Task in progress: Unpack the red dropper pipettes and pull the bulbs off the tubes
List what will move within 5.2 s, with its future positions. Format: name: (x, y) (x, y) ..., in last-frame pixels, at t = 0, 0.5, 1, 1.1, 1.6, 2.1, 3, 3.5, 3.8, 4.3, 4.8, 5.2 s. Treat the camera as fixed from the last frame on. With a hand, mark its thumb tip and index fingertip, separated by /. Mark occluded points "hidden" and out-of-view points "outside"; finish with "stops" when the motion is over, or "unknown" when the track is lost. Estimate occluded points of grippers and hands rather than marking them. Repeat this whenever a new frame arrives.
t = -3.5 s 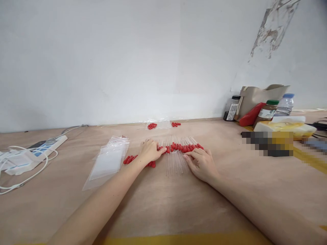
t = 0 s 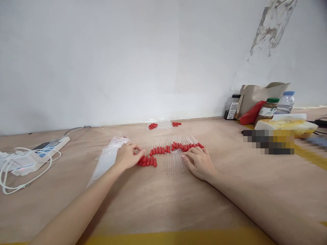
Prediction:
red rubber bulb: (151, 152) (148, 149) (159, 165) (162, 166) (157, 170) (125, 147) (132, 155) hidden hidden hidden hidden hidden
clear dropper tube: (153, 144) (151, 142) (171, 164) (172, 166) (175, 169) (181, 154) (171, 161) hidden hidden hidden hidden hidden
red rubber bulb: hidden hidden hidden hidden hidden hidden (168, 149) (168, 149) (168, 149) (165, 154) (161, 161) (157, 168)
clear dropper tube: hidden hidden hidden hidden hidden hidden (168, 141) (168, 141) (169, 141) (168, 138) (168, 134) (169, 167)
left hand: (143, 150)/(140, 152) (149, 147)/(146, 153) (159, 167)/(160, 165) (162, 169)/(164, 167) (157, 171)/(155, 174) (125, 149)/(126, 145) (142, 153)/(141, 154) (169, 146)/(165, 147) (169, 145)/(166, 146) (169, 145)/(163, 143) (165, 142)/(164, 145) (160, 171)/(159, 170)
right hand: (184, 156)/(183, 157) (188, 154)/(186, 157) (179, 168)/(175, 156) (177, 170)/(173, 162) (184, 168)/(182, 170) (185, 155)/(181, 155) (163, 170)/(169, 163) (163, 177)/(166, 162) (166, 174)/(167, 162) (175, 153)/(176, 151) (185, 150)/(185, 147) (173, 172)/(169, 163)

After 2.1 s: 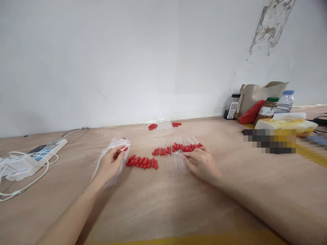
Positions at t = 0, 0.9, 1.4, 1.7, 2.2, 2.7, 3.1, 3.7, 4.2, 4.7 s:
red rubber bulb: (125, 149) (133, 157) hidden hidden hidden hidden hidden hidden hidden hidden
clear dropper tube: (182, 155) (172, 162) hidden hidden hidden hidden hidden hidden hidden hidden
red rubber bulb: hidden (169, 150) (169, 150) (169, 150) (166, 156) (163, 163) (159, 171) (164, 180) (161, 180) (136, 150)
clear dropper tube: hidden (169, 142) (169, 142) (169, 142) (169, 139) (169, 135) (171, 170) (173, 178) (175, 178) (179, 150)
left hand: (125, 151)/(126, 147) (143, 155)/(141, 156) (170, 147)/(165, 148) (170, 146)/(167, 147) (170, 146)/(164, 144) (166, 143)/(165, 146) (161, 174)/(160, 173) (163, 182)/(163, 182) (157, 181)/(160, 182) (134, 154)/(135, 146)
right hand: (186, 157)/(183, 157) (165, 172)/(171, 165) (165, 180)/(168, 164) (168, 177)/(168, 164) (176, 154)/(178, 152) (187, 151)/(186, 148) (175, 174)/(171, 165) (177, 176)/(179, 178) (184, 173)/(184, 175) (184, 153)/(179, 151)

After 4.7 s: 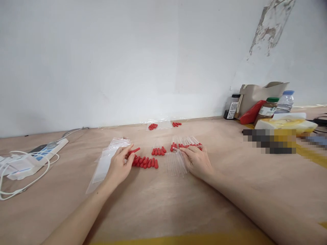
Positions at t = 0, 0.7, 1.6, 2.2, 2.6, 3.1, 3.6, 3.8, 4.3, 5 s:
red rubber bulb: (136, 150) (127, 156) hidden hidden hidden hidden hidden hidden hidden hidden
clear dropper tube: (179, 150) (177, 163) hidden hidden hidden hidden hidden hidden hidden hidden
red rubber bulb: (164, 150) (164, 150) (166, 150) (162, 155) (157, 159) (163, 168) (151, 170) (135, 152) (132, 152) (128, 160)
clear dropper tube: hidden hidden (165, 142) (169, 139) (168, 155) (171, 168) (180, 164) (180, 156) (176, 148) (173, 163)
left hand: (134, 154)/(136, 146) (134, 155)/(132, 154) (168, 146)/(161, 149) (169, 142)/(163, 144) (157, 160)/(156, 162) (162, 169)/(163, 166) (150, 169)/(154, 169) (133, 155)/(137, 151) (132, 154)/(131, 152) (139, 159)/(139, 157)
right hand: (184, 152)/(179, 151) (173, 166)/(176, 163) (177, 179)/(175, 166) (182, 177)/(177, 156) (178, 168)/(180, 145) (174, 169)/(171, 167) (185, 165)/(183, 166) (186, 158)/(183, 155) (178, 149)/(175, 151) (170, 166)/(172, 161)

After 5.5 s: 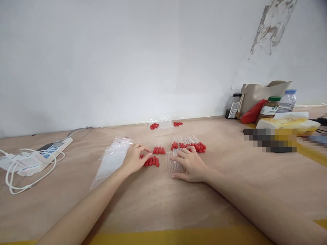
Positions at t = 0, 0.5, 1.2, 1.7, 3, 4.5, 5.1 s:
red rubber bulb: (163, 150) (161, 155) (158, 164) (164, 167) (129, 149) hidden hidden
clear dropper tube: (161, 143) (164, 150) (170, 162) (170, 167) (178, 151) hidden hidden
red rubber bulb: (155, 150) (155, 150) (155, 150) (155, 150) (155, 150) hidden (161, 168)
clear dropper tube: hidden hidden (156, 142) (156, 142) (156, 142) (153, 141) (174, 170)
left hand: (151, 153)/(150, 152) (165, 146)/(161, 145) (161, 164)/(160, 163) (165, 169)/(166, 166) (128, 150)/(126, 148) (154, 144)/(153, 150) (163, 169)/(163, 166)
right hand: (173, 178)/(170, 160) (175, 161)/(175, 152) (177, 167)/(175, 154) (175, 168)/(172, 167) (181, 154)/(177, 152) (185, 155)/(186, 159) (176, 172)/(172, 159)

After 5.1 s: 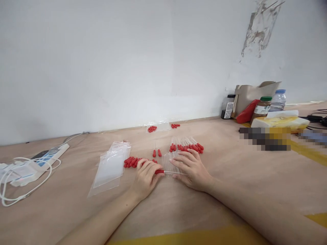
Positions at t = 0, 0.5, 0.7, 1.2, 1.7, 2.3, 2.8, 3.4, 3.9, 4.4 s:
red rubber bulb: (159, 171) (163, 173) (164, 177) (137, 155) (121, 153) (126, 157) (125, 161) hidden hidden hidden
clear dropper tube: (172, 173) (170, 173) (171, 176) (180, 157) (175, 154) (172, 163) hidden hidden hidden hidden
red rubber bulb: (154, 153) (154, 153) (154, 153) (154, 153) (154, 153) (154, 153) (154, 153) (155, 155) (155, 157) (164, 173)
clear dropper tube: (155, 145) (155, 145) (155, 145) (155, 145) (155, 145) (155, 145) (155, 145) (154, 145) (166, 154) (171, 173)
left hand: (162, 172)/(162, 169) (165, 174)/(164, 173) (165, 176)/(164, 177) (135, 158)/(137, 156) (121, 155)/(120, 153) (132, 155)/(131, 156) (126, 151)/(128, 153) (156, 150)/(153, 156) (155, 158)/(154, 158) (162, 172)/(162, 172)
right hand: (175, 175)/(171, 162) (175, 171)/(172, 172) (177, 173)/(174, 174) (186, 158)/(183, 157) (177, 154)/(175, 156) (170, 165)/(174, 163) (168, 165)/(172, 160) (188, 153)/(187, 155) (181, 163)/(178, 149) (173, 172)/(172, 172)

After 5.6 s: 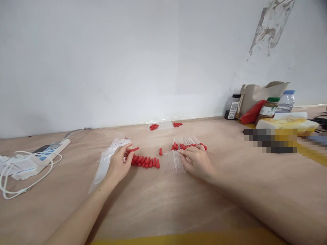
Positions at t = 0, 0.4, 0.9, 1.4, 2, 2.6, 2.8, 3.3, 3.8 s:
red rubber bulb: (135, 149) (129, 154) hidden hidden hidden hidden hidden hidden hidden
clear dropper tube: (181, 154) (173, 159) hidden hidden hidden hidden hidden hidden hidden
red rubber bulb: (160, 151) (160, 151) (160, 151) (161, 159) (161, 169) (165, 171) (166, 175) (166, 176) (130, 152)
clear dropper tube: (160, 143) (160, 143) (160, 143) (159, 142) (173, 169) (172, 171) (173, 175) (173, 176) (182, 157)
left hand: (133, 152)/(133, 145) (133, 155)/(132, 154) (146, 149)/(145, 151) (159, 146)/(156, 153) (161, 170)/(161, 168) (164, 172)/(166, 170) (163, 174)/(164, 176) (162, 176)/(164, 179) (129, 154)/(132, 149)
right hand: (182, 155)/(177, 154) (173, 158)/(172, 159) (168, 168)/(172, 163) (187, 151)/(186, 153) (176, 172)/(172, 164) (176, 172)/(173, 170) (177, 173)/(175, 174) (178, 176)/(176, 176) (185, 160)/(180, 157)

